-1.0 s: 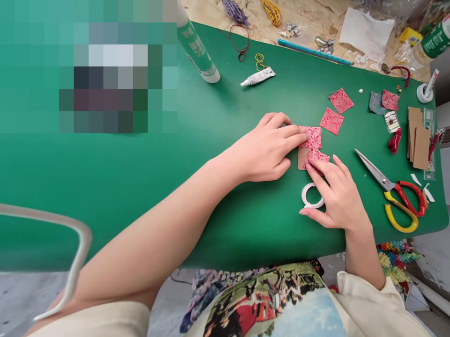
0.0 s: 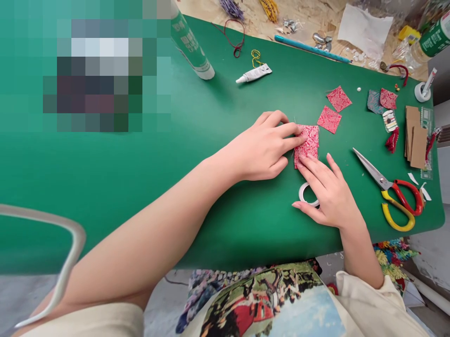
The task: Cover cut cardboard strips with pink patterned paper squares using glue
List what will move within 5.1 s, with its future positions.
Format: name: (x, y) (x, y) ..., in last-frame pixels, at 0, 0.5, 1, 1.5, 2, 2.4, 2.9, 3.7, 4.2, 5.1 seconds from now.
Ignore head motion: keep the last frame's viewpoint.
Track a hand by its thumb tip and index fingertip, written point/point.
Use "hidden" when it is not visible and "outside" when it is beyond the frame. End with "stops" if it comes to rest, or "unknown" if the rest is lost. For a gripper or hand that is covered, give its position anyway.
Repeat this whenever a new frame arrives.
larger pink patterned square: (307, 137) (306, 137) (307, 138) (307, 137) (307, 137) (307, 137) (307, 136) (308, 137) (311, 142) (264, 114)
pink patterned square: (306, 159) (306, 159) (306, 159) (306, 159) (306, 158) (306, 159) (306, 159) (307, 160) (306, 160) (347, 154)
left hand: (283, 153)/(306, 141) (282, 153)/(307, 141) (282, 153)/(307, 142) (281, 153)/(307, 142) (281, 153)/(307, 142) (280, 154)/(306, 142) (280, 151)/(305, 141) (279, 146)/(303, 138) (282, 151)/(318, 131) (258, 88)/(259, 76)
right hand: (290, 203)/(295, 165) (295, 207)/(300, 164) (297, 206)/(302, 163) (297, 203)/(300, 164) (293, 205)/(299, 165) (293, 205)/(300, 165) (300, 205)/(309, 159) (327, 191)/(325, 163) (297, 207)/(302, 162) (333, 169)/(339, 148)

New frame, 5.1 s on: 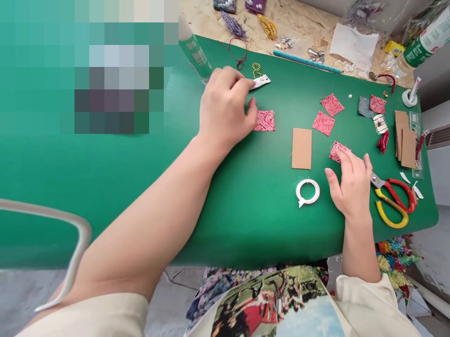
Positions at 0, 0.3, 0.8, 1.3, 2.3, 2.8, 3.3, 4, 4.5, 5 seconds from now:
small white glue tube: (259, 82) (257, 83) (296, 142) (305, 128) (304, 127) (300, 127) (300, 126) (303, 125) (311, 126) (318, 129)
tiny white glue cap: hidden hidden hidden (310, 107) (310, 107) (303, 105) (306, 105) (310, 105) (323, 108) (331, 113)
left hand: (257, 96)/(258, 86) (256, 80)/(258, 82) (294, 126)/(303, 133) (315, 138)/(298, 141) (317, 136)/(297, 143) (315, 135)/(299, 139) (310, 140)/(296, 134) (308, 139)/(295, 134) (314, 142)/(296, 131) (309, 151)/(299, 131)
right hand: (327, 168)/(333, 148) (328, 168)/(333, 145) (292, 147)/(295, 143) (294, 141)/(303, 142) (292, 138)/(301, 144) (294, 141)/(298, 141) (293, 141)/(300, 135) (292, 138)/(298, 143) (296, 137)/(302, 142) (296, 139)/(308, 152)

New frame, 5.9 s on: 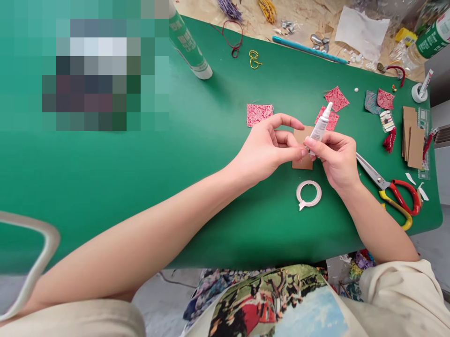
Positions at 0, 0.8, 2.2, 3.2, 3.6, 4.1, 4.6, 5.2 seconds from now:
small white glue tube: (320, 128) (318, 127) (324, 132) (327, 126) (334, 120) (342, 116) (330, 113) (317, 117)
tiny white glue cap: (330, 106) (325, 105) (301, 135) (305, 133) (303, 133) (312, 156) (317, 163) (313, 163)
left hand: (308, 153)/(300, 131) (311, 152)/(304, 130) (307, 130)/(291, 149) (309, 137)/(298, 150) (304, 132)/(294, 151) (311, 156)/(300, 157) (317, 160)/(301, 163) (311, 160)/(301, 165)
right hand: (300, 139)/(311, 154) (304, 136)/(313, 150) (310, 131)/(312, 129) (311, 131)/(314, 126) (324, 119)/(324, 119) (330, 111)/(333, 115) (315, 117)/(316, 113) (305, 114)/(307, 118)

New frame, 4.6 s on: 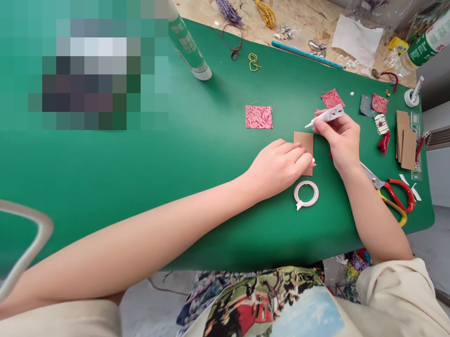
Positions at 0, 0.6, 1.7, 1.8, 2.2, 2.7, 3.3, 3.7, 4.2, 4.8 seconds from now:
small white glue tube: (327, 116) (314, 119) (312, 120) (312, 120) (313, 120) (314, 121) (320, 122) (322, 122) (326, 122) (329, 122)
right hand: (313, 119)/(313, 116) (303, 116)/(304, 120) (300, 118)/(303, 121) (300, 118)/(303, 122) (300, 119)/(303, 122) (303, 119)/(305, 122) (309, 121)/(307, 122) (312, 121)/(311, 123) (315, 120)/(315, 127) (319, 119)/(320, 127)

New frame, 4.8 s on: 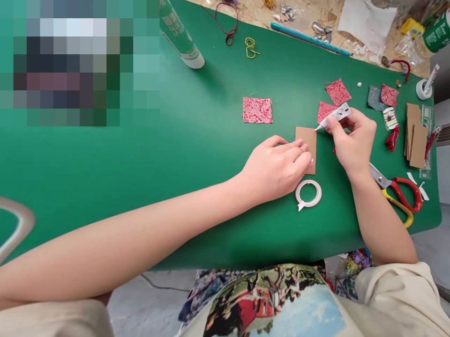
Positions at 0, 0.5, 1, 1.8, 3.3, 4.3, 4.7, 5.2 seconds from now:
small white glue tube: (335, 116) (334, 117) (333, 120) (330, 123) (317, 117) (316, 121) (316, 123) (315, 126)
right hand: (324, 112)/(325, 122) (323, 114)/(324, 123) (320, 116)/(324, 128) (318, 122)/(322, 134) (306, 116)/(305, 120) (302, 122)/(305, 127) (301, 124)/(305, 131) (301, 127)/(305, 134)

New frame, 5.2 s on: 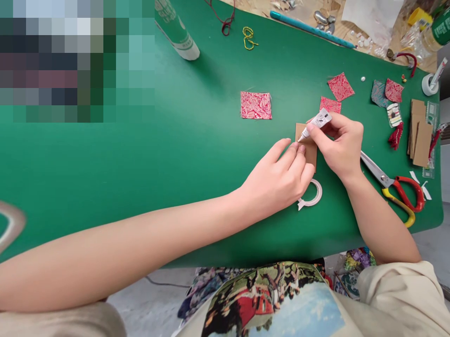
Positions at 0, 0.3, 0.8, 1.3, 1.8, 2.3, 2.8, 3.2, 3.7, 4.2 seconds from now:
small white glue tube: (316, 123) (320, 122) (325, 123) (329, 122) (324, 118) (324, 116) (332, 116) (324, 118) (331, 118) (327, 121)
right hand: (302, 123)/(306, 131) (308, 124)/(309, 130) (312, 123)/(315, 133) (318, 121)/(320, 132) (312, 116)/(313, 123) (312, 115)/(312, 120) (320, 112)/(321, 124) (311, 115)/(312, 121) (317, 114)/(319, 125) (312, 117)/(317, 130)

